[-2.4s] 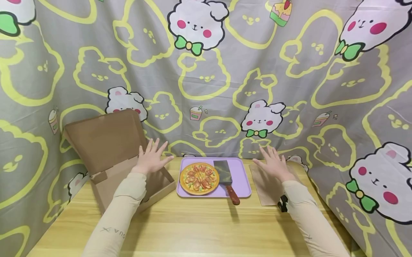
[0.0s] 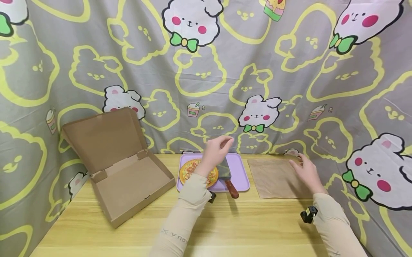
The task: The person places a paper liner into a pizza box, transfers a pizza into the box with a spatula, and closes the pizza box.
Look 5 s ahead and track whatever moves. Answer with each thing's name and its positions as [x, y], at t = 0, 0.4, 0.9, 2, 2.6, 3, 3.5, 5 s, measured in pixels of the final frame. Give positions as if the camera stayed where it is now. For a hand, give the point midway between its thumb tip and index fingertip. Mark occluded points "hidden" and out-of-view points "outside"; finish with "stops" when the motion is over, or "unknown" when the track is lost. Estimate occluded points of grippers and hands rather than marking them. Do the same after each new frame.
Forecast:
left hand: [234, 140] [256, 142] [264, 152] [259, 166] [260, 167] stops
right hand: [297, 157] [301, 161] [302, 166] [302, 171] [302, 175] [300, 178] [299, 181] [309, 182]

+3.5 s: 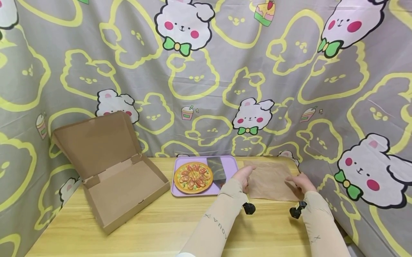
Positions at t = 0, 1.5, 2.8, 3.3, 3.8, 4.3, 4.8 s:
brown paper liner: [271, 181] [272, 178] [273, 167] [268, 157] [260, 145] [242, 138] [221, 138]
left hand: [254, 170] [254, 171] [248, 172] [245, 160] [235, 146] [217, 140] [196, 139]
right hand: [293, 182] [302, 183] [299, 173] [293, 162] [285, 150] [268, 144] [248, 143]

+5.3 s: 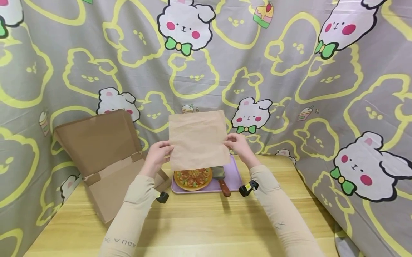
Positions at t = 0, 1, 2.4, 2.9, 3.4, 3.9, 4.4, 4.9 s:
brown paper liner: [198, 140] [161, 152] [125, 164] [123, 176] [124, 183] [124, 184] stops
left hand: [173, 146] [135, 162] [100, 181] [96, 188] [100, 194] [98, 198] [94, 194] [86, 180]
right hand: [224, 141] [189, 147] [157, 157] [154, 168] [152, 173] [151, 173] [149, 173] [149, 170]

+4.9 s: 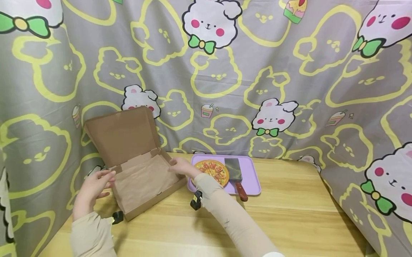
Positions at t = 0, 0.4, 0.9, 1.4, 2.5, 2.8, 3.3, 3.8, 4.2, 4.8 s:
left hand: [110, 172] [109, 167] [118, 157] [128, 168] [125, 172] [121, 168] [133, 180] [135, 182] [136, 180] [132, 169]
right hand: [167, 167] [165, 161] [148, 163] [148, 184] [162, 183] [159, 174] [150, 170] [159, 168] [157, 168] [159, 157]

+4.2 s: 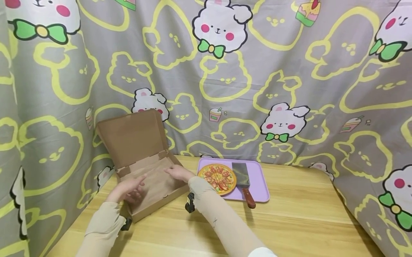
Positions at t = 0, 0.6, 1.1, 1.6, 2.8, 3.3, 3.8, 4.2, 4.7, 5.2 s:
metal spatula with wooden handle: [243, 181] [243, 181] [243, 181] [243, 181] [243, 181] [243, 181] [241, 183] [244, 183] [246, 177] [250, 173]
left hand: [144, 181] [141, 170] [140, 164] [146, 158] [173, 151] [189, 156] [195, 160] [193, 161] [194, 161] [208, 160]
right hand: [165, 170] [166, 159] [180, 148] [198, 148] [242, 184] [244, 197] [245, 201] [251, 201] [258, 197] [259, 192]

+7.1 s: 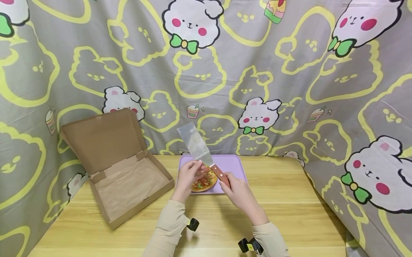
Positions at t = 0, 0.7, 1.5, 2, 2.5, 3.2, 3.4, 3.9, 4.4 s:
metal spatula with wooden handle: [203, 153] [199, 152] [202, 150] [206, 146] [217, 142] [225, 144] [226, 145] [228, 146] [232, 146]
left hand: [202, 164] [199, 165] [203, 164] [202, 162] [188, 157] [182, 160] stops
right hand: [221, 181] [220, 180] [220, 183] [224, 180] [232, 176] [240, 176] [241, 177] [243, 177] [246, 177]

